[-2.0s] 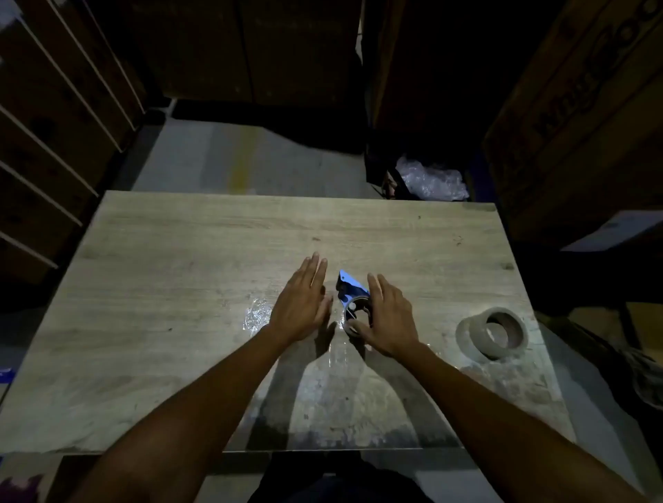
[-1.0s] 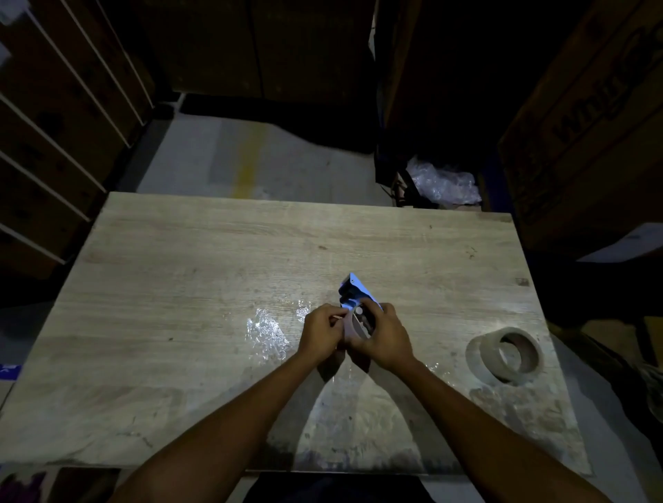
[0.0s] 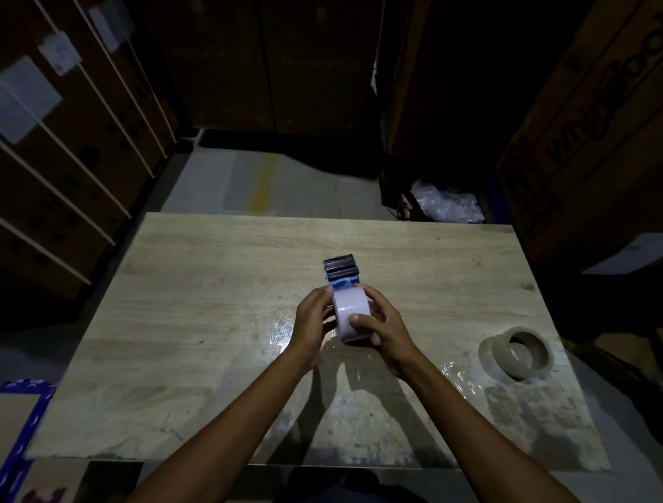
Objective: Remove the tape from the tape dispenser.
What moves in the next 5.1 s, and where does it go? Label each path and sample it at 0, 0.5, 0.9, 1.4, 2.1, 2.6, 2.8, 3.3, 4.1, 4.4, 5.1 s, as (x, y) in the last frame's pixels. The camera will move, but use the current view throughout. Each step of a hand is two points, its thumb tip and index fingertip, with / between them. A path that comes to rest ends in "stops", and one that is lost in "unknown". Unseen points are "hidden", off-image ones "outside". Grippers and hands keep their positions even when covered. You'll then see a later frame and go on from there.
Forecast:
blue tape dispenser: (344, 282) (332, 281) (328, 265) (332, 262) (335, 271) (332, 286) (331, 287) (335, 305) (337, 317) stops
empty tape core: (352, 313) (356, 307) (339, 300) (332, 297) (336, 303) (326, 314) (325, 319) (333, 335) (340, 345) stops
left hand: (331, 289)/(342, 293) (338, 293)/(333, 271) (312, 274)/(331, 275) (330, 285)/(335, 273) (326, 299)/(331, 289) (317, 313)/(330, 309) (322, 315)/(330, 314) (327, 332)/(334, 322) (332, 339)/(335, 331) stops
right hand: (350, 316)/(352, 287) (368, 296)/(338, 294) (335, 294)/(335, 275) (314, 311)/(354, 264) (356, 289)/(353, 279) (358, 296)/(347, 298) (342, 302)/(338, 303) (355, 314)/(344, 311) (356, 321)/(362, 314) (336, 347)/(364, 346) (358, 342)/(368, 337)

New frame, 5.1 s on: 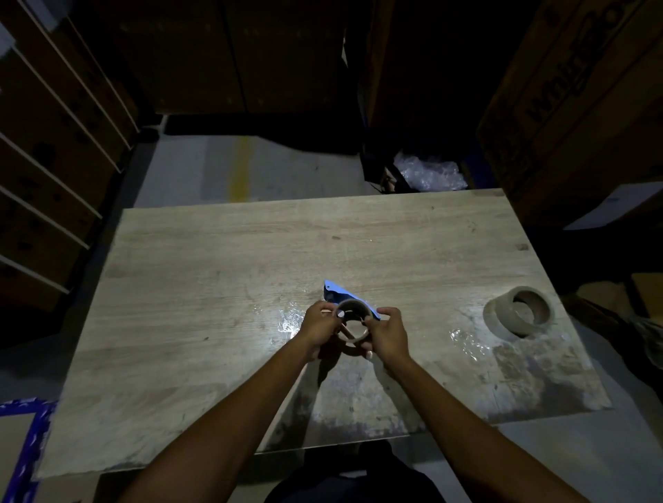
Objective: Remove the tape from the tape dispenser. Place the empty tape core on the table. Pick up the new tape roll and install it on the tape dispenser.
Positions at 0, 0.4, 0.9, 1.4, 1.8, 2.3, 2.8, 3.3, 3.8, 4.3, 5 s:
empty tape core: (353, 323) (351, 321) (352, 318) (365, 275) (394, 251) (467, 230) (488, 238) (475, 253) stops
left hand: (343, 318)/(341, 312) (337, 325)/(348, 317) (340, 317)/(344, 312) (347, 258)/(355, 271) (370, 220)/(387, 225) (474, 235)/(471, 210) (476, 229)/(478, 226) (467, 247)/(467, 244) (464, 255)/(463, 245) (502, 291)/(501, 286) (506, 294)/(509, 285)
right hand: (368, 319)/(378, 313) (367, 318)/(370, 315) (367, 314)/(370, 315) (348, 303)/(382, 252) (378, 272)/(421, 221) (447, 254)/(467, 220) (479, 252)/(515, 210) (472, 265)/(498, 236) (494, 260)/(520, 234) (527, 299)/(561, 276) (509, 305)/(550, 284)

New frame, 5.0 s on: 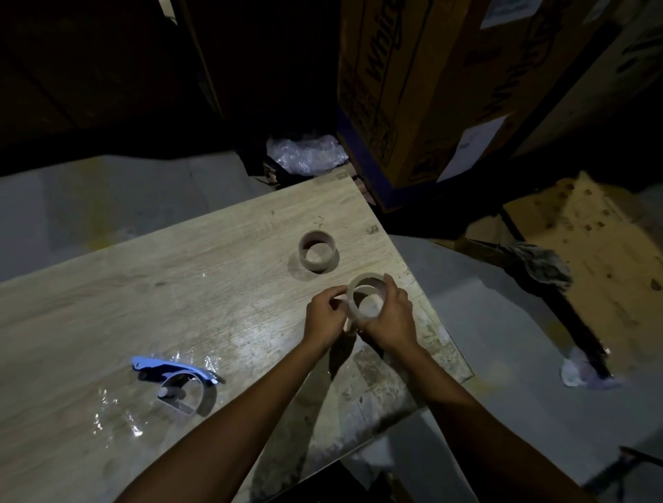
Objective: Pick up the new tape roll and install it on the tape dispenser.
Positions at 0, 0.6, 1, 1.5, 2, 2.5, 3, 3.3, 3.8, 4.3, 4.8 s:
blue tape dispenser: (174, 376) (174, 376) (174, 376) (174, 376) (174, 376) (174, 376) (154, 384) (150, 380) (160, 369) (160, 361) (145, 346)
clear tape roll: (369, 298) (265, 275) (155, 302) (49, 332) outside (136, 355) (183, 389) (174, 390) (190, 371) (203, 351) (200, 346)
left hand: (345, 300)/(349, 287) (220, 289)/(223, 268) (93, 330)/(92, 303) (28, 368)/(22, 334) outside (56, 380)/(63, 365) (154, 399)/(154, 405) (169, 393)/(164, 401) (177, 382)/(168, 380) (171, 371)/(153, 351) (133, 362)/(114, 332)
right hand: (347, 314)/(387, 274) (233, 315)/(294, 237) (112, 360)/(177, 253) outside/(27, 339) outside (94, 380)/(137, 334) (140, 414)/(192, 362) (131, 420)/(175, 366) (155, 391)/(189, 347) (174, 368)/(190, 348) (169, 370)/(184, 333)

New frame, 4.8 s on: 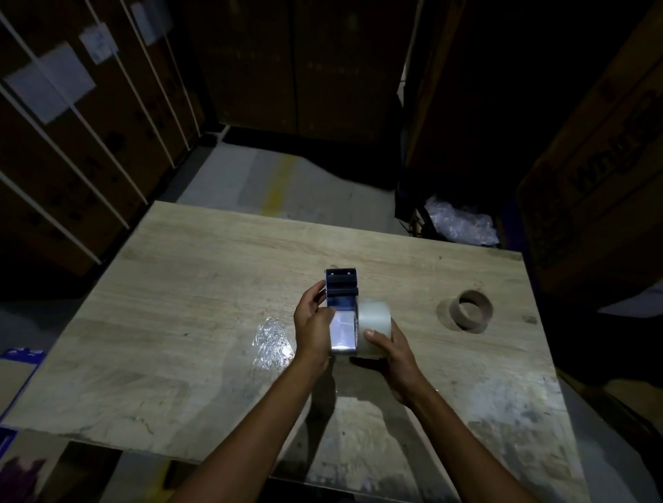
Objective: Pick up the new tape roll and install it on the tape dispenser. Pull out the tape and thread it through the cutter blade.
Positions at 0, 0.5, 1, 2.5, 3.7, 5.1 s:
blue tape dispenser: (342, 305) (355, 293) (358, 296) (337, 250) (303, 210) (321, 216)
clear tape roll: (374, 328) (388, 323) (405, 310) (343, 292) (310, 260) (319, 273)
left hand: (331, 311)/(328, 283) (348, 303)/(360, 286) (353, 302)/(361, 281) (310, 257)/(340, 258) (323, 254)/(309, 209) (327, 262)/(327, 216)
right hand: (361, 331)/(366, 312) (375, 346)/(391, 294) (388, 330)/(400, 288) (326, 307)/(345, 266) (317, 245)/(313, 239) (328, 220)/(333, 226)

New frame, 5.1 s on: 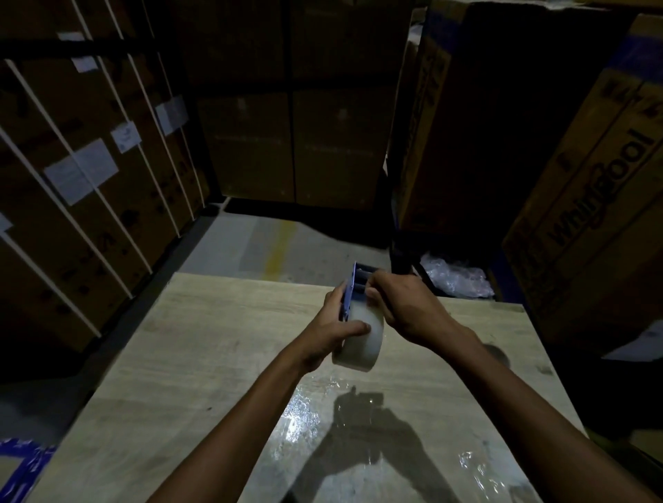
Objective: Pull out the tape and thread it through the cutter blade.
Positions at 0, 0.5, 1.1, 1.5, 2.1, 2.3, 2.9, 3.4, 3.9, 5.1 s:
blue tape dispenser: (356, 284) (364, 284) (375, 289) (383, 290) (384, 299) (385, 302) (384, 320) (380, 312) (366, 307) (353, 358)
clear tape roll: (360, 336) (372, 333) (369, 342) (371, 342) (369, 349) (372, 353) (374, 374) (379, 371) (377, 363) (393, 386)
left hand: (370, 326)/(358, 283) (374, 331)/(366, 286) (385, 321)/(375, 290) (387, 348)/(377, 288) (388, 345)/(377, 296) (390, 351)/(380, 297) (392, 340)/(364, 270) (386, 331)/(380, 293) (369, 329)/(365, 291) (325, 346)/(335, 341)
right hand: (366, 288)/(370, 293) (376, 266)/(377, 271) (379, 261)/(384, 263) (387, 243)/(386, 251) (392, 255)/(389, 263) (390, 262)/(389, 272) (388, 287)/(386, 296) (387, 286)/(373, 307) (391, 327)/(359, 334) (382, 340)/(378, 357)

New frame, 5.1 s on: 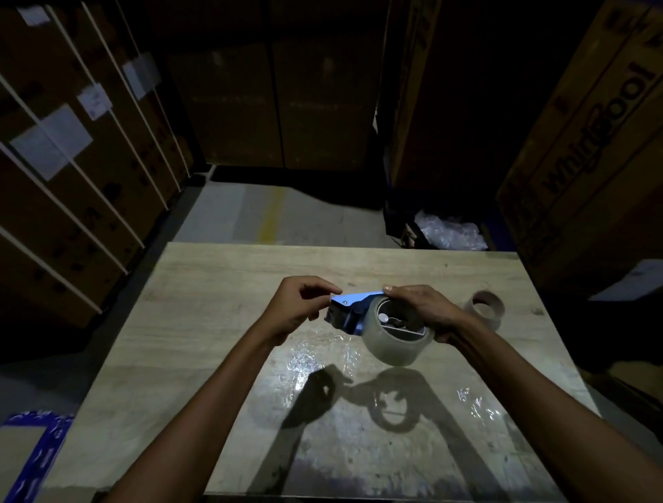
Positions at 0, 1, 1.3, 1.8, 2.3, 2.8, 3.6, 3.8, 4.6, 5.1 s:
blue tape dispenser: (357, 308) (348, 337) (353, 348) (356, 360) (352, 360) (326, 374) (352, 362) (360, 356) (376, 332) (378, 337)
clear tape roll: (397, 331) (372, 353) (370, 361) hidden hidden hidden (369, 354) (389, 345) (384, 363) (380, 367)
left hand: (329, 299)/(339, 293) (323, 341)/(324, 331) (329, 354)/(340, 355) (343, 367)/(347, 370) (347, 387)/(347, 365) (352, 395)/(348, 381) (353, 398)/(346, 362) (351, 391)/(338, 354) (355, 340)/(357, 363) (371, 358)/(368, 364)
right hand: (384, 289)/(382, 305) (353, 334)/(358, 320) (352, 359)/(365, 353) (357, 376)/(365, 361) (348, 373)/(354, 354) (320, 357)/(326, 355) (343, 341)/(349, 332) (360, 337)/(370, 331) (389, 336)/(391, 348) (393, 340)/(388, 352)

